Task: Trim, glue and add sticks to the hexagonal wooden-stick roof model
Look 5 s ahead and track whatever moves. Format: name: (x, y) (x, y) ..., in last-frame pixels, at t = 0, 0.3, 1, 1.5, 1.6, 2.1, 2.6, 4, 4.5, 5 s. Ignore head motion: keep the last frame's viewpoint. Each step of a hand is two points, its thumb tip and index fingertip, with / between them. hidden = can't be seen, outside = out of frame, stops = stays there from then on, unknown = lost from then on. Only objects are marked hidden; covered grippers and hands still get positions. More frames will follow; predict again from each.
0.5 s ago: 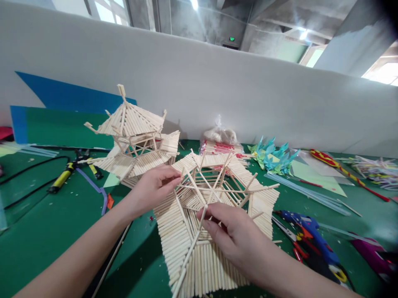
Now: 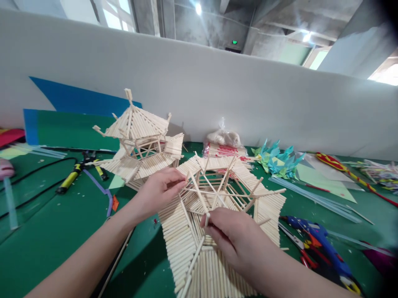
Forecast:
short wooden stick: (200, 195) (200, 195) (200, 195) (199, 194) (199, 194) (198, 193) (197, 195) (196, 209) stops
left hand: (188, 182)/(189, 187) (186, 183)/(189, 188) (188, 183)/(189, 189) (188, 182)/(190, 188) (188, 182)/(189, 188) (190, 183)/(191, 185) (191, 180)/(191, 186) (206, 203)/(222, 192) (202, 204)/(221, 196) (169, 192)/(178, 186)
right hand: (208, 225)/(206, 238) (208, 228)/(206, 243) (207, 228)/(205, 242) (207, 227)/(205, 243) (207, 227)/(207, 244) (209, 230)/(206, 243) (209, 232)/(209, 246) (309, 247)/(307, 225) (297, 243)/(292, 219) (291, 244)/(283, 222)

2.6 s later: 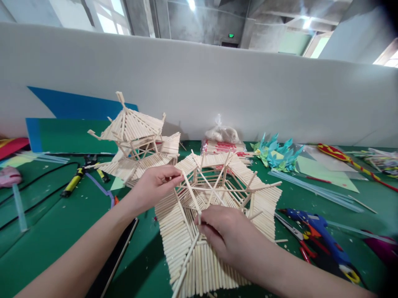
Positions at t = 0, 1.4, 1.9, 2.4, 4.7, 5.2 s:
blue hot glue gun: (317, 227) (317, 227) (317, 227) (317, 227) (317, 227) (281, 197)
short wooden stick: (192, 192) (192, 203) stops
left hand: (184, 178)/(185, 184) (197, 199)/(213, 188) (192, 200)/(212, 192) (160, 191)/(169, 185) (175, 196)/(185, 189) (174, 196)/(185, 189)
right hand: (202, 227)/(202, 240) (297, 238)/(293, 216) (285, 235)/(279, 211) (273, 235)/(262, 214) unknown

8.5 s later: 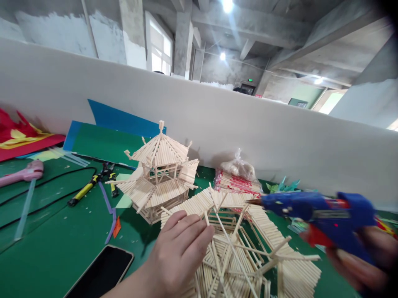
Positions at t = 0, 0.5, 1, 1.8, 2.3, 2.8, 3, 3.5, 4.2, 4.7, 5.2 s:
left hand: (201, 242)/(214, 233) (201, 243)/(216, 234) (203, 245)/(218, 235) (201, 243)/(217, 234) (202, 243)/(215, 235) (201, 244)/(215, 236) (197, 240)/(210, 231) (204, 219)/(208, 213) (204, 217)/(206, 230) (204, 216)/(208, 224) (203, 217)/(208, 225)

